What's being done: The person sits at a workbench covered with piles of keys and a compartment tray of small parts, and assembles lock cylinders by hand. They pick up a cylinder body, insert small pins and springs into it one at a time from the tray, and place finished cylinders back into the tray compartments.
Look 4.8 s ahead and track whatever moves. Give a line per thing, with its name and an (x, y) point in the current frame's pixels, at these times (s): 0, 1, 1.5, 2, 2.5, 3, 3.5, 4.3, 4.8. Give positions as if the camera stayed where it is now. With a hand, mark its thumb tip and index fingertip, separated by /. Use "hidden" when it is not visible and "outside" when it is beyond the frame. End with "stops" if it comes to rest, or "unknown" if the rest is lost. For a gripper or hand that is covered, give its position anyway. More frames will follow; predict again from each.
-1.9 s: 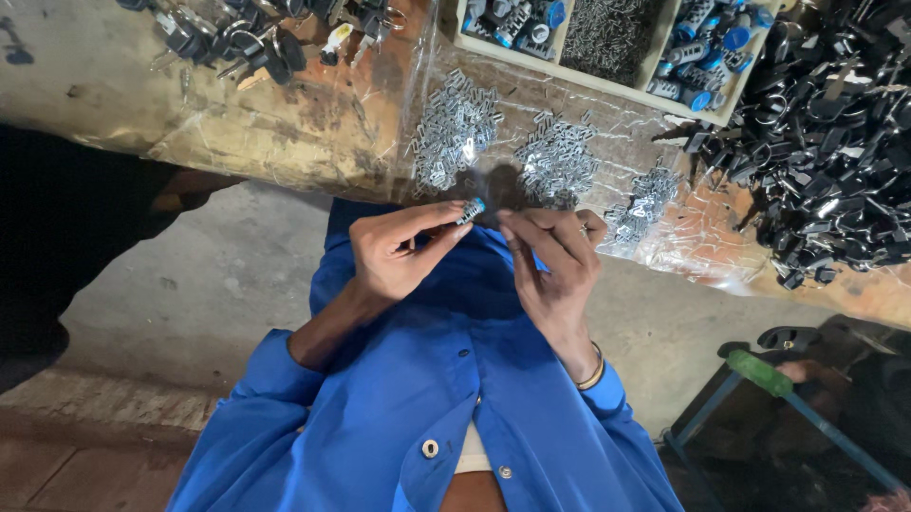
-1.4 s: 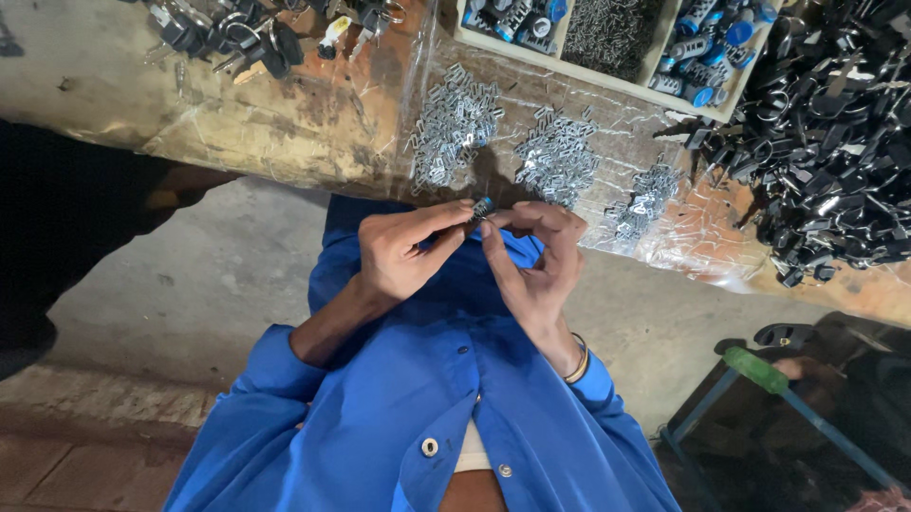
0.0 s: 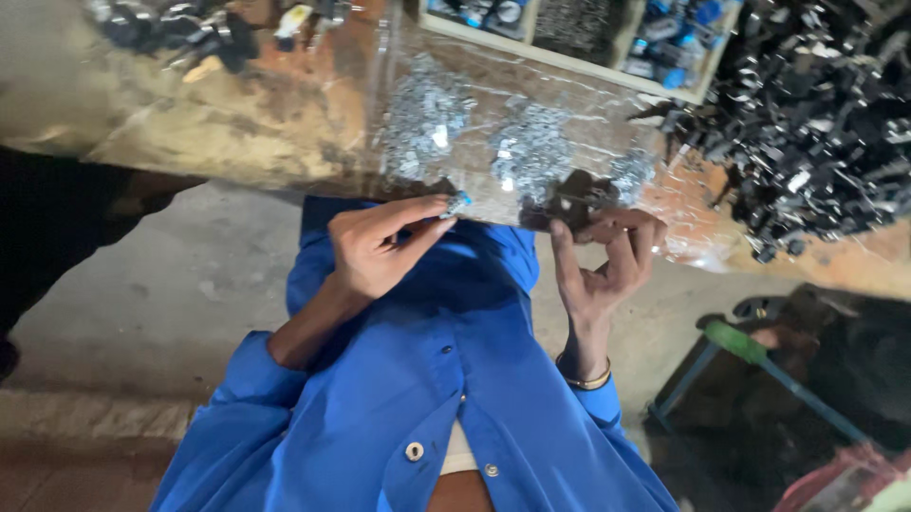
blue-capped metal lock cylinder: (455, 205) (468, 211) (471, 211) (475, 256) (476, 243) (484, 238) (488, 238) (498, 237) (493, 255)
black-headed keys on a ring: hidden hidden hidden hidden (723, 151) (542, 249) (555, 249) (556, 233) (542, 254)
left hand: (444, 222)/(437, 202) (457, 225)/(450, 205) (452, 228)/(459, 213) (475, 265)/(483, 243) (469, 246)/(481, 228) (478, 239)/(489, 221) (491, 254)/(498, 226) (521, 261)/(516, 226) (502, 271)/(499, 244)
right hand: (554, 221)/(578, 230) (507, 244)/(510, 231) (469, 232)/(491, 214) (604, 177)/(646, 165) (700, 163)/(742, 161) (556, 248)/(557, 233) (534, 243)/(548, 228) (624, 219)/(608, 189) (647, 234)/(601, 232)

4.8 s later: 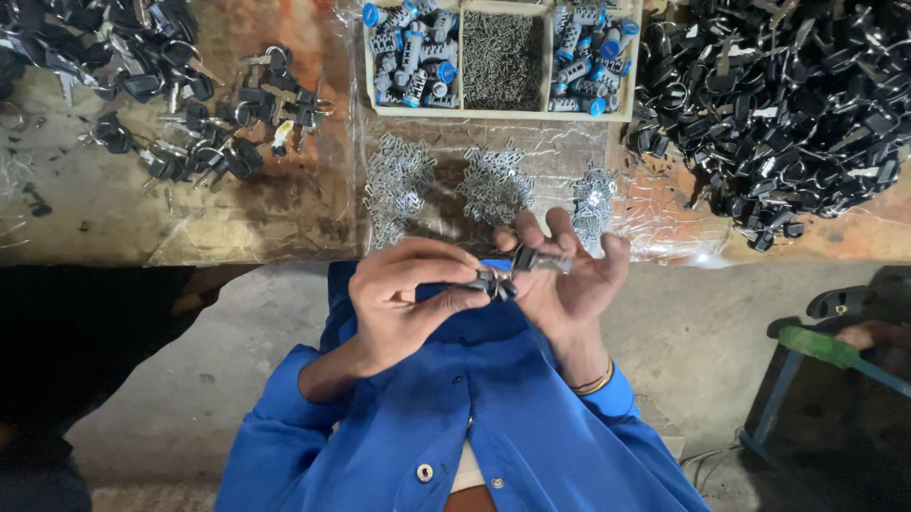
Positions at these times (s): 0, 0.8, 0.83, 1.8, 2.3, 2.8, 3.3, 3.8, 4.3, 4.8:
black-headed keys on a ring: (512, 273) (656, 174) (655, 168) (651, 132) hidden hidden hidden hidden hidden hidden
blue-capped metal lock cylinder: hidden hidden hidden hidden (531, 52) (485, 35) (485, 24) (486, 44) (485, 47) (488, 22)
left hand: (479, 295)/(469, 271) (552, 218)/(569, 189) (550, 208)/(568, 177) (594, 123)/(588, 98) (546, 64)/(528, 41) (483, 56)/(484, 16) (479, 48)/(480, 10) (482, 63)/(481, 34) (481, 61)/(482, 35) (478, 47)/(476, 15)
right hand: (605, 239)/(564, 245) (639, 184)/(658, 160) (638, 177)/(658, 154) (614, 154)/(644, 114) (593, 114)/(602, 87) (513, 65)/(520, 49) (519, 35)/(531, 12) (509, 38)/(500, 29) (505, 41)/(496, 28) (514, 44)/(526, 26)

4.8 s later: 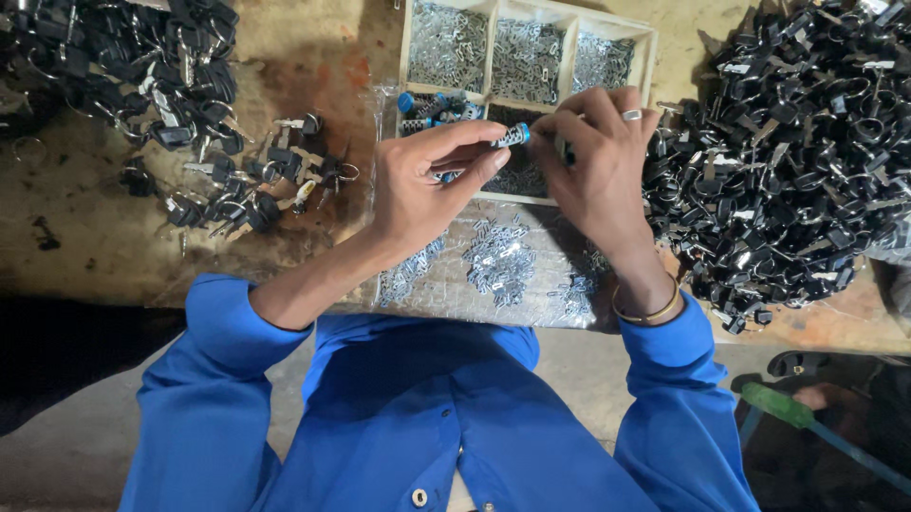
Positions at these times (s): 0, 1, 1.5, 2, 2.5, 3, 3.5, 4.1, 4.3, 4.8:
blue-capped metal lock cylinder: (511, 137) (506, 150) (513, 138) (512, 143) (505, 148) (513, 149) (515, 158) stops
left hand: (499, 156)/(501, 129) (500, 165)/(499, 143) (496, 157)/(498, 134) (499, 160)/(499, 135) (500, 164)/(499, 142) (500, 164)/(502, 141) (502, 165)/(506, 146) stops
right hand: (529, 145)/(542, 133) (516, 153)/(510, 138) (526, 152)/(535, 137) (533, 141)/(533, 128) (516, 152)/(517, 136) (532, 150)/(529, 133) (533, 159)/(555, 108) (528, 160)/(541, 116) (535, 153)/(554, 108) (535, 152)/(555, 115)

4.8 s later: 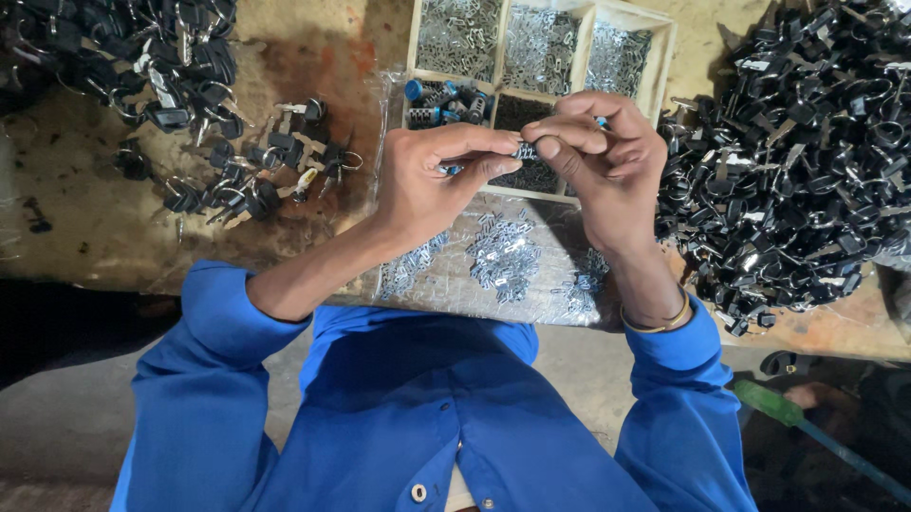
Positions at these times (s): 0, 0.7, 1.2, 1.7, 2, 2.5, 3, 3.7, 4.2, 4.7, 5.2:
blue-capped metal lock cylinder: (525, 151) (532, 149) (529, 145) (529, 145) (525, 148) (525, 149) (522, 172) (455, 354) (411, 326) (452, 318) (452, 316)
left hand: (507, 159)/(511, 143) (510, 159)/(513, 141) (504, 156)/(510, 137) (509, 157)/(514, 138) (508, 160)/(512, 145) (507, 159)/(509, 141) (501, 185)/(502, 162) (447, 360)/(440, 347) (404, 334)/(399, 319) (444, 332)/(438, 316) (446, 329)/(439, 314)
right hand: (545, 145)/(568, 107) (549, 136)/(552, 121) (551, 137)/(560, 125) (552, 149)/(555, 135) (543, 159)/(543, 140) (614, 152)/(616, 119) (629, 231)/(648, 221) (569, 265)/(596, 264) (441, 328)/(435, 305) (514, 316)/(514, 306) (509, 324)/(531, 299)

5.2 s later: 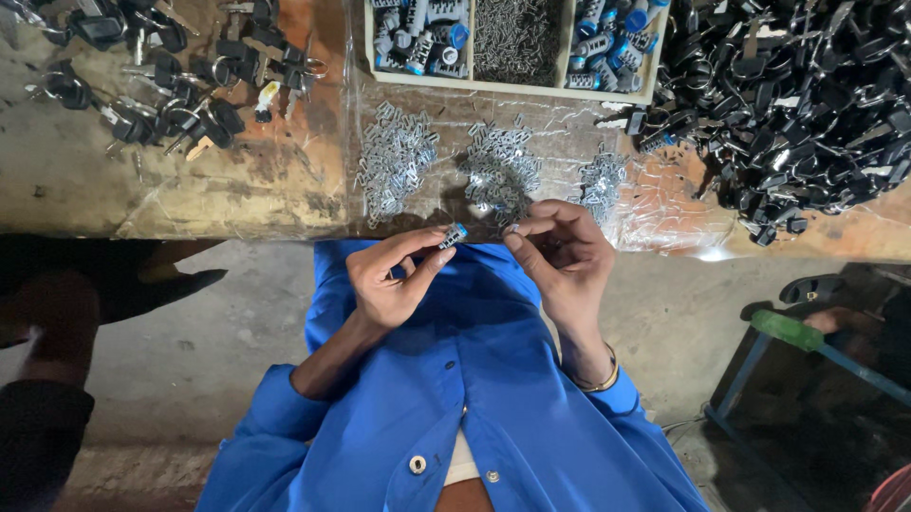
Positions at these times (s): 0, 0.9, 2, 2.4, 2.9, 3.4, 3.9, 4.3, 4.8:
blue-capped metal lock cylinder: (451, 236) (436, 238) (398, 231) (420, 237) (456, 236) (462, 234) (441, 234) (444, 233) (421, 231)
left hand: (447, 251)/(437, 234) (432, 255)/(420, 240) (397, 249)/(379, 235) (417, 253)/(403, 238) (451, 253)/(442, 233) (450, 254)/(448, 237) (437, 252)/(426, 235) (437, 251)/(428, 232) (416, 249)/(406, 233)
right hand: (514, 240)/(535, 210) (487, 244)/(501, 218) (428, 233)/(438, 192) (461, 250)/(461, 237) (490, 242)/(495, 233) (471, 249)/(486, 235) (484, 251)/(488, 240) (462, 251)/(464, 239) (435, 237)/(444, 216)

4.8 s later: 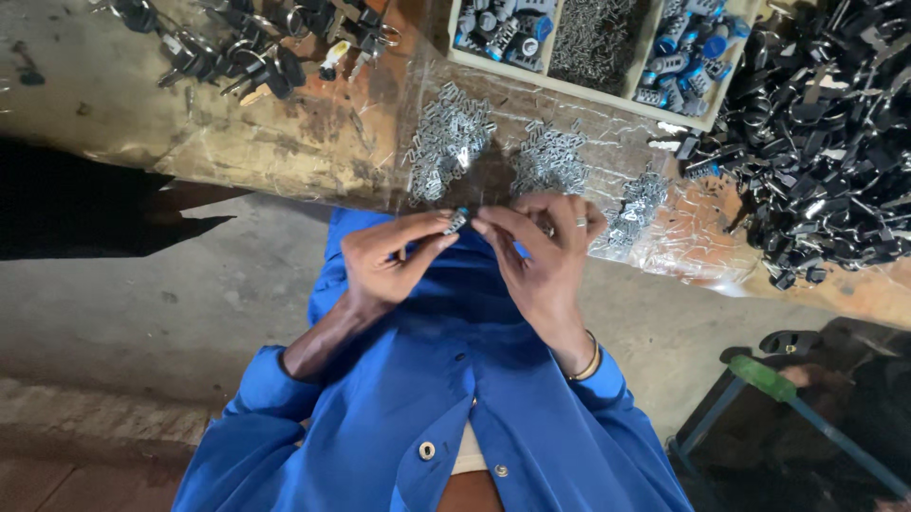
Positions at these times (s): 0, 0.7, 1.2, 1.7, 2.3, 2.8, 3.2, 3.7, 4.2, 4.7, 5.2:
blue-capped metal lock cylinder: (457, 220) (455, 223) (487, 229) (489, 229) (423, 208) (477, 225) (485, 227) (493, 238) (492, 233) (496, 231) (489, 232)
left hand: (447, 237)/(442, 220) (446, 242)/(439, 225) (474, 247)/(472, 226) (466, 248)/(472, 227) (417, 224)/(406, 210) (466, 242)/(461, 225) (469, 245)/(469, 225) (482, 253)/(478, 234) stops
right hand: (473, 228)/(487, 209) (499, 242)/(508, 236) (501, 246)/(510, 230) (493, 246)/(516, 229) (455, 236)/(463, 203) (503, 234)/(511, 225) (488, 246)/(533, 218) (573, 248)/(600, 228) (530, 266)/(537, 261) (503, 249)/(515, 239) (569, 250)/(600, 233)

